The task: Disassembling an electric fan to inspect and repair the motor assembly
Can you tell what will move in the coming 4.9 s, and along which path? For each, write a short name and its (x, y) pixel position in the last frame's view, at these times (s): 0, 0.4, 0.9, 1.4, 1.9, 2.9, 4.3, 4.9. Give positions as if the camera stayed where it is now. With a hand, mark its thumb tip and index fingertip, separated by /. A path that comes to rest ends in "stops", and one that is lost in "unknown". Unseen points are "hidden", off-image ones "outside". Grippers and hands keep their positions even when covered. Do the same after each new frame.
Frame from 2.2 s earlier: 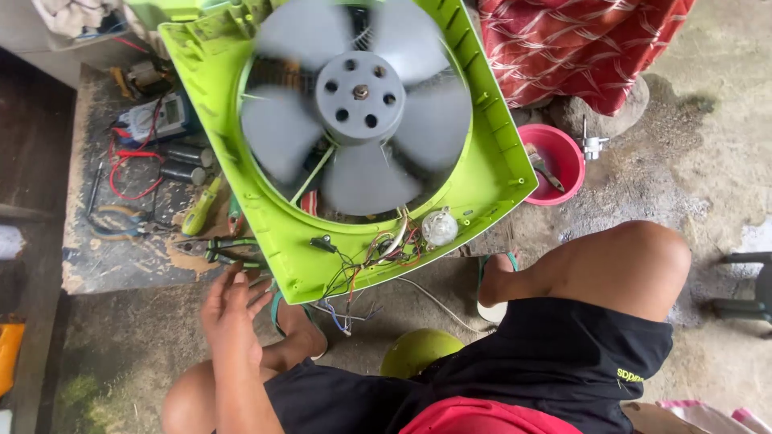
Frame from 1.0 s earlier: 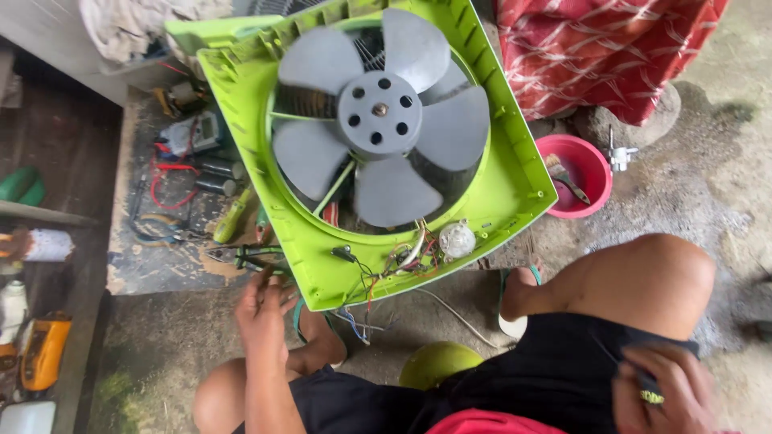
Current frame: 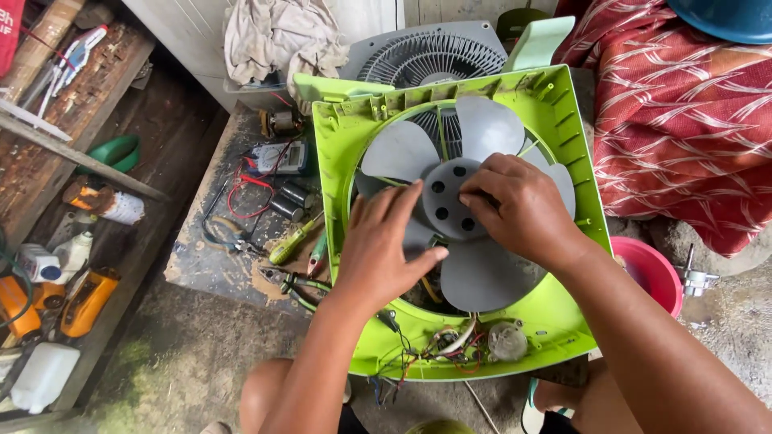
left hand: (443, 253)/(417, 183) (448, 259)/(420, 176) (436, 266)/(412, 182) (399, 217)/(364, 165) (397, 220)/(367, 172) (348, 210)/(314, 164) (333, 208)/(313, 178) (339, 205)/(320, 187)
right hand: (466, 198)/(465, 188) (462, 198)/(465, 193) (465, 198)/(470, 192) (466, 195)/(456, 187) (469, 197)/(462, 190) (466, 191)/(470, 194) (470, 195)/(471, 196) (447, 223)/(458, 177)

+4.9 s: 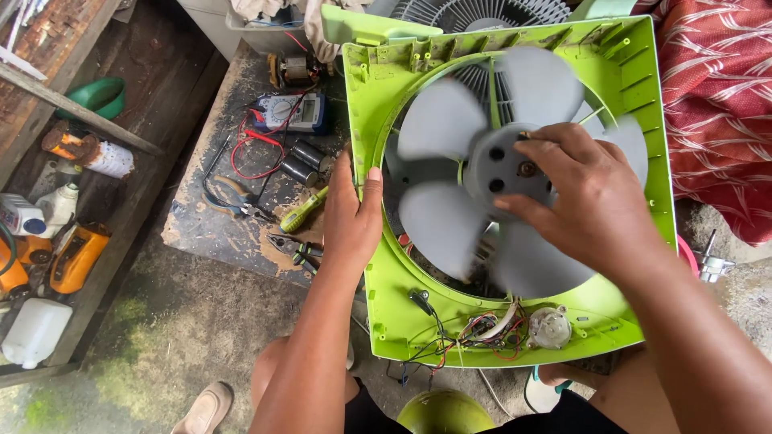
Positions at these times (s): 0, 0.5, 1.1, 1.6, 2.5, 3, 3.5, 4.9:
grey five-blade fan propeller: (519, 170) (517, 171) (516, 172) (518, 172) (514, 171) (531, 177) (559, 183) (556, 180)
green and black combination pliers: (303, 252) (303, 252) (303, 252) (303, 252) (313, 273) (268, 307) (603, 256) (614, 163)
small metal shaft nut: (526, 169) (524, 170) (525, 169) hidden hidden hidden (560, 180) (527, 166)
left hand: (373, 171)/(346, 148) (365, 172)/(344, 147) (375, 172)/(345, 144) (208, 162)/(205, 147) (290, 239)/(263, 247) (189, 269)/(164, 267) (527, 202)/(494, 167) (519, 231)/(579, 108)
right hand: (501, 200)/(520, 146) (522, 183)/(523, 161) (521, 174)/(534, 169) (531, 171)/(537, 170) (527, 171)/(529, 165) (536, 178)/(544, 169) (519, 266)/(543, 230) (643, 169)/(615, 160)

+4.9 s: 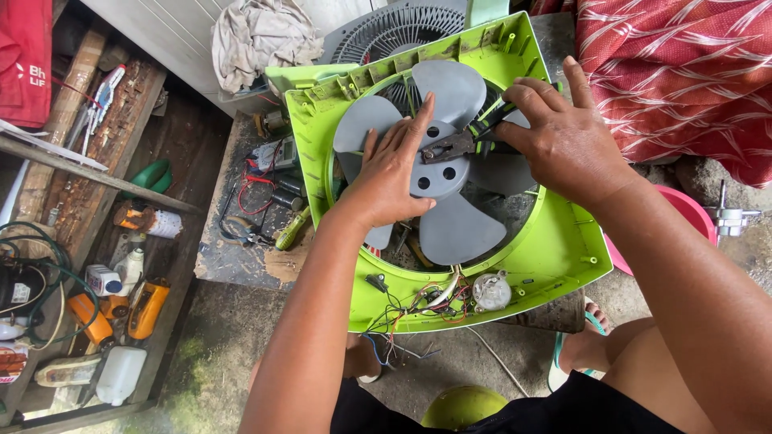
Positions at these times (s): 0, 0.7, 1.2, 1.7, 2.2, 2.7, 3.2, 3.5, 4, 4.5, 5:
grey five-blade fan propeller: (434, 158) (434, 160) (436, 160) (438, 158) (434, 158) (434, 157) (434, 159) (433, 161) (436, 160) (422, 164) (404, 170)
green and black combination pliers: (479, 135) (476, 145) (478, 153) (484, 152) (484, 155) (473, 172) (477, 161) (485, 143) (585, 99) (492, 135) (249, 265)
left hand: (434, 207)/(429, 100) (423, 208)/(441, 101) (437, 206)/(440, 102) (450, 204)/(432, 102) (451, 202)/(427, 108) (464, 185)/(405, 111) (457, 198)/(412, 105) (436, 195)/(442, 129) (433, 155)/(430, 157) (436, 169)/(425, 145) (220, 237)/(228, 216)
right hand: (525, 135)/(500, 133) (520, 139)/(508, 138) (527, 156)/(507, 152) (527, 155)/(512, 153) (519, 157)/(512, 157) (500, 203)/(502, 190) (512, 171)/(510, 174) (537, 150)/(514, 142) (583, 136)/(602, 119) (508, 174)/(527, 160) (402, 193)/(398, 177)

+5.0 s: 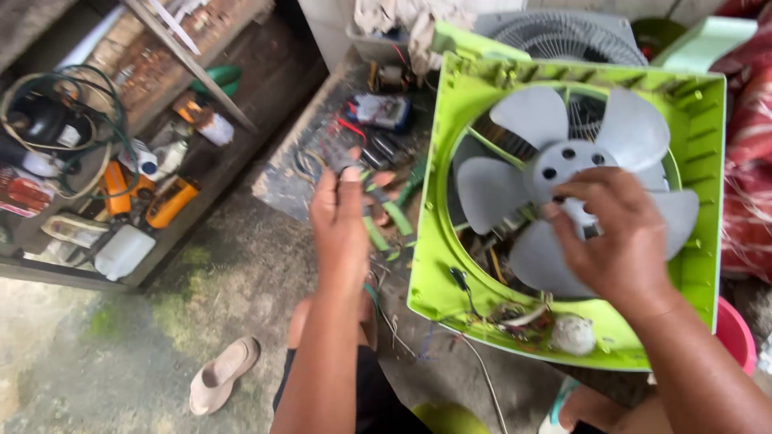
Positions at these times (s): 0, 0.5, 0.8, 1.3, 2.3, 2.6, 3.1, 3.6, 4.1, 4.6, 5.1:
small metal shaft nut: hidden hidden (581, 178) (587, 182) (587, 182) (586, 181) (586, 180) (584, 181) (607, 174) hidden hidden
left hand: (355, 171)/(361, 153) (376, 224)/(363, 203) (385, 214)/(370, 184) (392, 223)/(379, 199) (408, 241)/(393, 210) (409, 242)/(393, 210) (405, 241)/(393, 208) (405, 240)/(392, 207) (387, 206)/(376, 185) (593, 230)/(589, 151) (590, 234)/(594, 160)
right hand: (557, 205)/(560, 188) (575, 180)/(586, 178) (576, 189)/(583, 166) (591, 188)/(591, 168) (585, 186)/(593, 172) (578, 189)/(594, 168) (579, 189)/(586, 168) (596, 188)/(582, 170) (611, 180)/(609, 172) (635, 187)/(640, 181) (634, 192)/(638, 190)

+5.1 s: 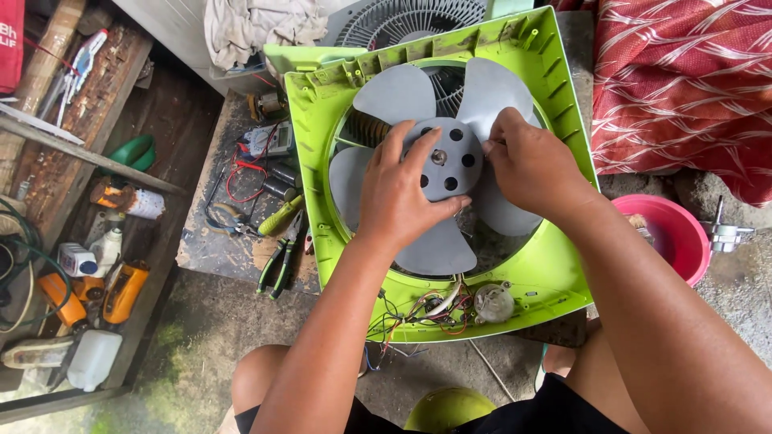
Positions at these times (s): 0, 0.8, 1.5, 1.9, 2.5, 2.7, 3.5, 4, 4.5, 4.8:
left hand: (463, 202)/(436, 132) (442, 146)/(442, 109) (448, 149)/(451, 111) (446, 151)/(435, 154) (437, 153)/(428, 159) (439, 148)/(423, 152) (444, 153)/(437, 115) (439, 152)/(440, 115) (442, 151)/(447, 106) (438, 149)/(433, 91)
right hand: (492, 147)/(497, 143) (474, 149)/(483, 146) (472, 163)/(485, 158) (469, 166)/(481, 161) (465, 167)/(478, 162) (468, 167)/(481, 163) (470, 166)/(485, 161) (475, 163)/(486, 160) (477, 161)/(489, 155) (474, 154)/(490, 147)

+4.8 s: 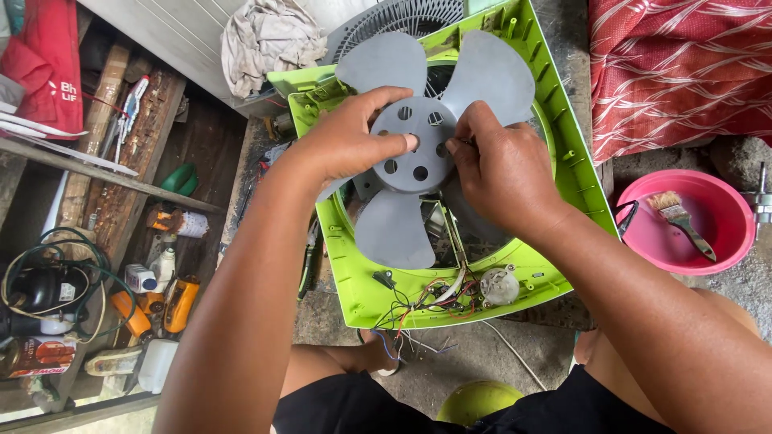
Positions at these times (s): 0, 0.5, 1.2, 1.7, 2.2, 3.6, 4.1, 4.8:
grey five-blade fan propeller: (414, 145) (368, 189) (345, 283) (266, 320) (197, 276) (224, 225) stops
left hand: (412, 146)/(407, 94) (402, 249)/(360, 129) (389, 315)/(352, 262) (306, 343)/(262, 307) (222, 276)/(195, 265) (294, 213)/(284, 201) (318, 235)/(323, 231) (341, 253)/(340, 247)
right hand: (451, 146)/(465, 138) (411, 183)/(422, 173) (388, 270)/(394, 262) (399, 237)/(403, 232) (429, 232)/(431, 227) (377, 257)/(375, 249) (355, 250)/(358, 244) (342, 255)/(342, 249)

